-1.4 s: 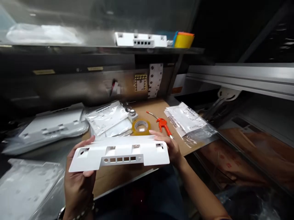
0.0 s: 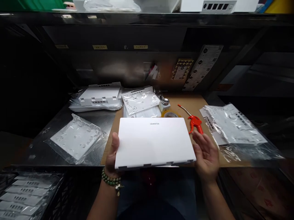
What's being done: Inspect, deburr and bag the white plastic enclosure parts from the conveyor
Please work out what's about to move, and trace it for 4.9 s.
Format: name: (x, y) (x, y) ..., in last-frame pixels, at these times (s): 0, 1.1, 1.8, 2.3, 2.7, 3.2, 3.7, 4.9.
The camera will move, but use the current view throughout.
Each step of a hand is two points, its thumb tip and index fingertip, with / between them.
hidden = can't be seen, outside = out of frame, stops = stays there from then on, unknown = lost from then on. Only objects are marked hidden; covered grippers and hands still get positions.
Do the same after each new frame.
white plastic enclosure cover: (155, 142) (150, 140) (162, 144) (120, 144) (112, 142) (124, 140) (132, 128) (130, 130)
small white wipe: hidden hidden hidden hidden hidden (165, 101) (116, 159) (170, 130)
left hand: (113, 130)/(138, 125) (124, 133)/(127, 128) (139, 146)/(140, 145) (92, 138)/(101, 131) (82, 140)/(89, 133) (104, 137)/(109, 126) (114, 120)/(123, 110) (97, 127)/(111, 115)

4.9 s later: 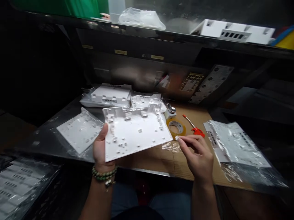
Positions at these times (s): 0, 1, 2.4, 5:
white plastic enclosure cover: (137, 131) (131, 145) (155, 155) hidden
small white wipe: (177, 138) (181, 134) (158, 121) hidden
left hand: (107, 124)/(122, 115) (100, 132)/(110, 124) (153, 141)/(145, 124) unknown
right hand: (179, 141)/(178, 138) (184, 136)/(180, 133) (163, 125)/(159, 122) unknown

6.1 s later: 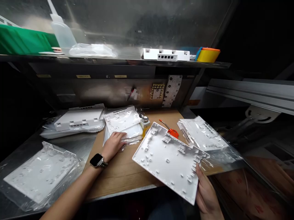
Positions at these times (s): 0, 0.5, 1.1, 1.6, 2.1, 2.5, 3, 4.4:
white plastic enclosure cover: (169, 161) (168, 160) (171, 162) (146, 168) (123, 163) (163, 149) (155, 158) (196, 159)
clear plastic bag: hidden (126, 135) (126, 136) (130, 133) (130, 132) (128, 140) (141, 140) (187, 138)
left hand: (128, 141)/(127, 137) (124, 132)/(119, 130) (123, 131)/(121, 130) (129, 133)/(126, 134) (126, 134)/(125, 135) (126, 133)/(137, 124) (135, 136)/(145, 129) (184, 170)/(199, 138)
right hand: (194, 164)/(185, 158) (193, 163)/(185, 156) (191, 165)/(186, 159) (170, 157)/(163, 155) (147, 143)/(141, 146) (172, 163)/(177, 153) (166, 167)/(170, 159) (205, 184)/(208, 172)

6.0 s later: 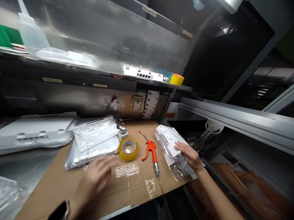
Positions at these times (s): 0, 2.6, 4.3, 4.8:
white plastic enclosure cover: hidden (86, 182) (57, 199) (56, 200)
small white wipe: hidden hidden (129, 139) (113, 162)
left hand: (109, 170)/(120, 162) (61, 199)/(47, 161) outside/(9, 197) outside/(0, 196)
right hand: (181, 152)/(175, 146) (135, 173)/(135, 159) (129, 143)/(129, 141) (115, 166)/(112, 164)

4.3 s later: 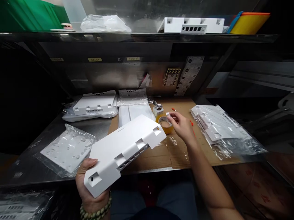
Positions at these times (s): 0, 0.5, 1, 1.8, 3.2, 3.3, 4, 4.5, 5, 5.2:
white plastic enclosure cover: (124, 152) (123, 152) (127, 152) (133, 149) (141, 149) (142, 150) (150, 146) (159, 142) (139, 135) (142, 136)
small white wipe: (168, 114) (163, 132) (162, 142) (150, 161) (181, 139) (180, 138) (185, 129) (197, 134) (170, 141) (139, 161)
left hand: (96, 162)/(99, 145) (103, 165)/(94, 143) (107, 163)/(102, 141) (111, 154)/(111, 142) (87, 153)/(118, 131) (88, 153)/(117, 133) (135, 156)/(138, 149) (111, 137)/(127, 127) (119, 130)/(130, 120) (124, 129)/(135, 119)
right hand: (168, 118)/(167, 116) (165, 137)/(162, 134) (164, 146)/(163, 143) (153, 163)/(153, 161) (182, 138)/(177, 137) (182, 138)/(177, 137) (186, 129)/(184, 128) (198, 136)/(193, 134) (171, 146)/(171, 141) (143, 165)/(139, 161)

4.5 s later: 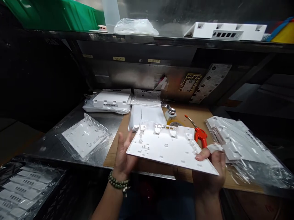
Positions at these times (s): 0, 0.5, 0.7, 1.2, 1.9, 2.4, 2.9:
white plastic enclosure cover: (170, 147) (150, 136) (153, 138) (147, 137) (140, 137) (139, 140) (142, 157)
small white wipe: (215, 148) (182, 149) (148, 162) (139, 167) (186, 141) (181, 144) (197, 130)
left hand: (124, 132)/(139, 125) (132, 127)/(143, 119) (137, 127)/(149, 119) (131, 128)/(142, 120) (113, 127)/(123, 119) (112, 133)/(124, 121) (111, 141)/(120, 129)
right hand: (216, 150)/(209, 147) (182, 154)/(183, 149) (152, 167)/(149, 162) (145, 171)/(141, 167) (186, 146)/(185, 142) (184, 148)/(183, 145) (201, 134)/(200, 130)

